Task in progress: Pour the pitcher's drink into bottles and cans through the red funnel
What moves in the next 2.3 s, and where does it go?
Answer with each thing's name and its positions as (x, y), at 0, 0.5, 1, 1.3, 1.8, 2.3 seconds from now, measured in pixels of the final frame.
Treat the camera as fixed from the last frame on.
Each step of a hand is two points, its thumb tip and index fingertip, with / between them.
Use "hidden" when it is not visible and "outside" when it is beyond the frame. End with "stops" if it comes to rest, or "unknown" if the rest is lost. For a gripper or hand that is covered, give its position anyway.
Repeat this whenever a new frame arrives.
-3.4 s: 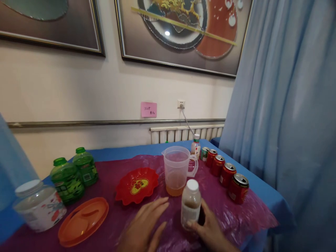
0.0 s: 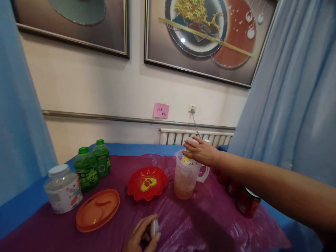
wide clear bottle with white and yellow label: (189, 154) (192, 150) (201, 183) (173, 212) (175, 214) (175, 216)
white cap of the wide bottle: hidden hidden hidden (164, 196) (169, 199) (177, 201)
right hand: (190, 154)/(184, 153) (204, 149)/(197, 142) (197, 196)/(201, 177) (170, 231)/(174, 202) (174, 231)/(177, 203) (173, 229)/(176, 203)

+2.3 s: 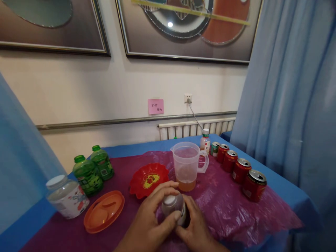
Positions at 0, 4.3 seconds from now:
wide clear bottle with white and yellow label: (175, 211) (45, 226)
white cap of the wide bottle: (170, 200) (29, 204)
clear bottle with green neck band: (205, 143) (218, 190)
white cap of the green-banded bottle: (206, 131) (231, 161)
left hand: (175, 207)/(179, 197) (150, 247)/(152, 229)
right hand: (175, 223)/(175, 199) (220, 189)/(227, 177)

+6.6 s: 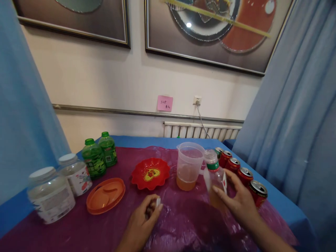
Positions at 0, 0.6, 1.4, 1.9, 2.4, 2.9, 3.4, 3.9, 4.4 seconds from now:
clear bottle with green neck band: (216, 182) (217, 146) (201, 139) (199, 138) (210, 149) (172, 201) (174, 207) (163, 217) (157, 230)
white cap of the green-banded bottle: (158, 203) (155, 215) (155, 218) (156, 216) (148, 206) (152, 190) (156, 196) (154, 200) (158, 205)
left hand: (163, 203)/(161, 202) (160, 217)/(160, 212) (160, 220)/(161, 214) (160, 219)/(161, 214) (152, 213)/(152, 197) (158, 195)/(158, 180) (159, 206)/(166, 188) (162, 208)/(170, 194) outside/(156, 195)
right hand: (213, 187)/(218, 170) (223, 150)/(218, 140) (206, 148)/(194, 148) (201, 147)/(190, 149) (202, 160)/(207, 141) (171, 212)/(176, 190) (174, 219)/(174, 195) (167, 230)/(167, 200) (161, 240)/(161, 203)

